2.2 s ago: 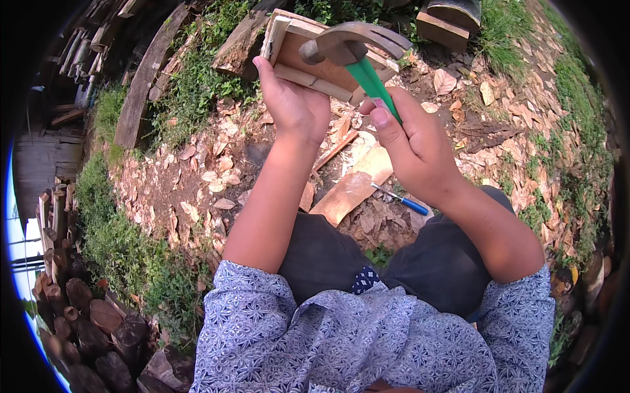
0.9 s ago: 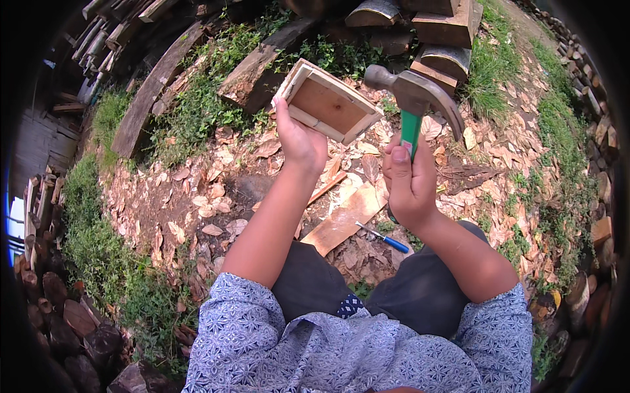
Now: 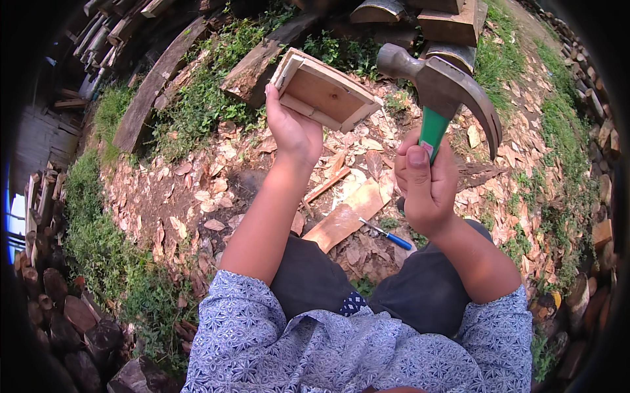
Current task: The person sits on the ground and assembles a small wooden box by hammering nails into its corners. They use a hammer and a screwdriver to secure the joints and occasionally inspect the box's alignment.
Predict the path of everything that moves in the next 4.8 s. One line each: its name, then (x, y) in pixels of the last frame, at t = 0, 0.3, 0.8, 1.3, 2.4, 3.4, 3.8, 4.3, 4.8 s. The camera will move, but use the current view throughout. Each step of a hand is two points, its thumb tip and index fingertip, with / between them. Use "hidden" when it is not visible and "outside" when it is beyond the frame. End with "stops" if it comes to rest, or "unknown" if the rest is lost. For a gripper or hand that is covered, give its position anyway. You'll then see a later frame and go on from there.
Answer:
small wooden box: (325, 91) (329, 93) (367, 115) (360, 115) (359, 127) (353, 139) (356, 124) (349, 116) (371, 120)
green-handled claw hammer: (433, 128) (400, 120) (446, 123) (428, 128) (418, 132) (414, 141) (417, 130) (401, 111) (435, 130)
left hand: (272, 86)/(300, 67) (274, 88)/(302, 68) (316, 91)/(344, 88) (326, 96)/(332, 114) (316, 92)/(324, 76) (314, 99)/(317, 88) (314, 89)/(321, 80) (334, 91)/(319, 79) (340, 99)/(347, 93)
right hand: (387, 147)/(382, 149) (392, 146)/(390, 151) (418, 124)/(424, 123) (400, 139)/(409, 132) (407, 134)/(400, 132) (395, 147)/(396, 143) (395, 136)/(396, 132) (383, 139)/(392, 128) (411, 126)/(413, 123)

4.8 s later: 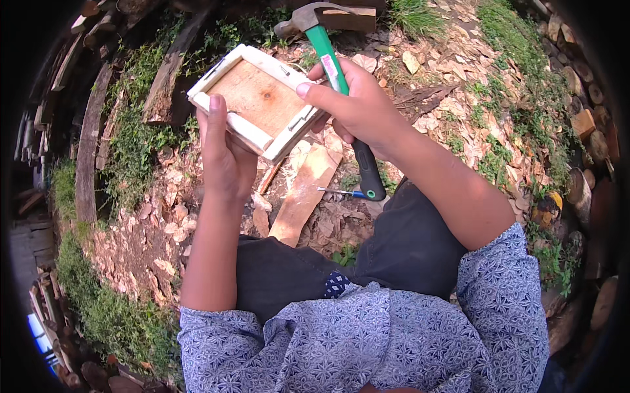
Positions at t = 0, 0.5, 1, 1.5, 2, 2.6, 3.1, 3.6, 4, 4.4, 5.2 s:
small wooden box: (258, 101) (273, 111) (290, 108) (331, 151) (264, 128) (301, 135) (333, 142) (336, 148) (333, 140) stops
green-handled claw hammer: (335, 77) (323, 78) (338, 80) (373, 111) (401, 83) (381, 71) (386, 106) (373, 149) (372, 141) (362, 132) (365, 102)
left hand: (215, 98)/(229, 84) (236, 93)/(268, 85) (258, 110)/(223, 97) (307, 167)/(310, 114) (271, 156)/(236, 128) (306, 166)/(273, 124) (335, 163)/(312, 130) (340, 165)/(325, 136) (338, 155)/(319, 130) stops
right hand: (298, 86)/(309, 81) (295, 81)/(303, 91) (319, 95)/(322, 86) (362, 126)/(365, 118) (375, 37)/(372, 46) (356, 37)/(353, 46) (382, 114)/(378, 106) (376, 155)/(371, 147) (372, 148)/(371, 144) (363, 140)/(361, 133) (362, 117)/(359, 108)

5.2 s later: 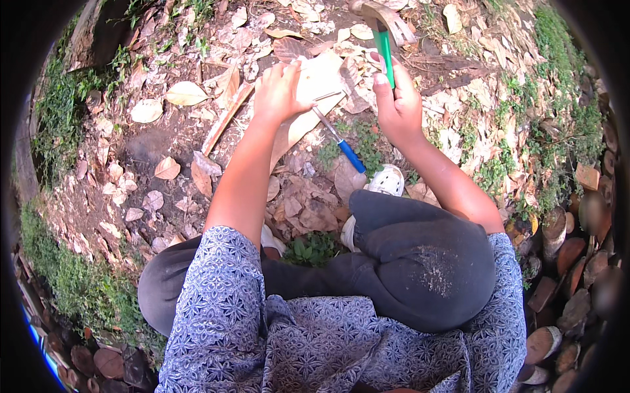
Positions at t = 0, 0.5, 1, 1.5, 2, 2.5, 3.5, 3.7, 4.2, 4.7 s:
green-handled claw hammer: (387, 59) (394, 59) (369, 80) (366, 88) (384, 66) (406, 52) (366, 76) (375, 56) (417, 49) (396, 65)
right hand: (375, 81)/(372, 62) (372, 86)/(370, 65) (369, 98)/(365, 86) (368, 97)/(368, 89) (379, 84)/(377, 77) (388, 67)/(383, 60) (361, 86)/(363, 85) (366, 73)/(367, 73) (392, 64)/(386, 63) (373, 81)/(372, 80)

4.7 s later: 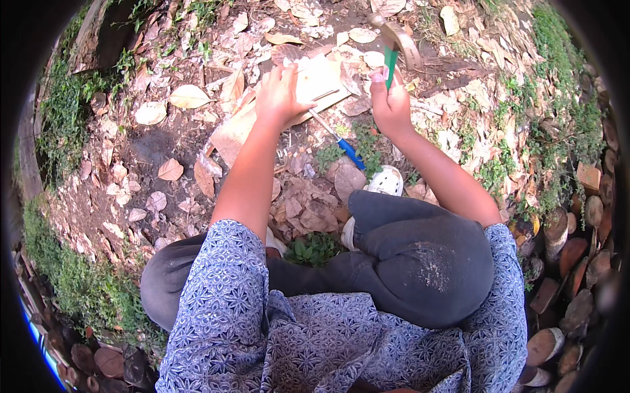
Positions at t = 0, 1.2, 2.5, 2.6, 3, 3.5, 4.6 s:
small wooden box: (312, 80) (309, 79) (303, 83) (301, 86) (304, 80) stops
green-handled claw hammer: (391, 67) (398, 48) (380, 75) (382, 76) (369, 84) (368, 75) (376, 64)
left hand: (311, 104)/(293, 66) (311, 101)/(291, 64) (279, 77)/(259, 60) (229, 82)/(233, 71) (304, 99)/(279, 68) (306, 101)/(284, 65) (304, 98)/(282, 64)
right hand: (369, 83)/(368, 82) (376, 75)/(370, 59) (380, 92)/(372, 80) (382, 92)/(373, 82) (372, 107)/(369, 90) (370, 102)/(368, 79) (379, 92)/(375, 71)

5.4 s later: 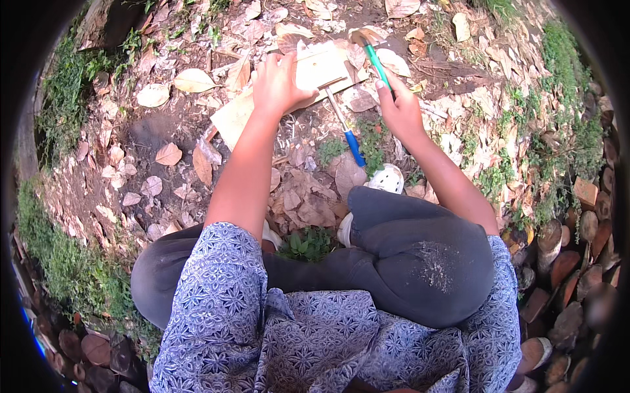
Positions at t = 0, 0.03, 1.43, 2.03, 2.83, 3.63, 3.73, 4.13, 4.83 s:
green-handled claw hammer: (379, 68) (385, 59) (396, 56) (401, 57) (393, 61) (397, 69) (378, 82) (373, 91) (388, 37)
left hand: (311, 88)/(292, 52) (310, 89)/(291, 54) (298, 93)/(297, 52) (302, 92)/(300, 50) (299, 90)/(298, 49) (303, 92)/(303, 52) (303, 92)/(303, 51) (303, 92)/(301, 52) (311, 92)/(292, 58)
right hand: (381, 84)/(382, 68) (388, 75)/(387, 57) (400, 82)/(396, 62) (393, 84)/(392, 64) (384, 86)/(379, 66) (392, 84)/(389, 67) (387, 91)/(385, 75) (378, 101)/(373, 86) (379, 71)/(381, 44)

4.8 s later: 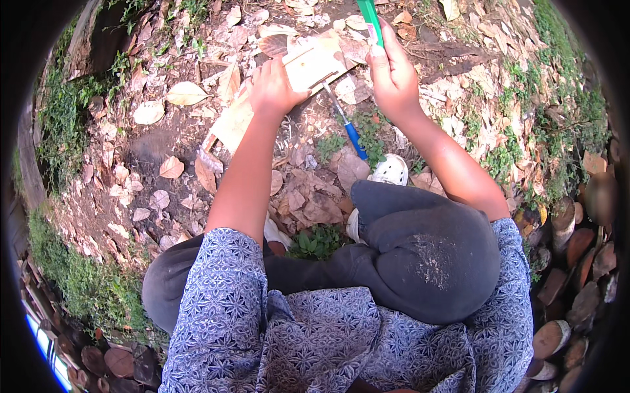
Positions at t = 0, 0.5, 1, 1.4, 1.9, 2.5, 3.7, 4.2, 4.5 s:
green-handled claw hammer: (372, 24) (356, 54) (340, 60) (351, 46) (376, 10) (358, 51) (377, 68) (366, 96) (372, 95)
left hand: (304, 90)/(280, 58) (307, 90)/(280, 58) (308, 89)/(281, 58) (309, 91)/(281, 60) (306, 90)/(279, 61) (309, 89)/(281, 60) (290, 74)/(277, 64) (275, 85)/(270, 82) (275, 85)/(266, 81)
right hand: (367, 60)/(365, 32) (367, 68)/(363, 40) (356, 73)/(345, 50) (365, 63)/(357, 37) (375, 41)/(373, 8) (366, 65)/(362, 39) (375, 85)/(375, 67) (365, 111)/(364, 111) (368, 108)/(367, 109)

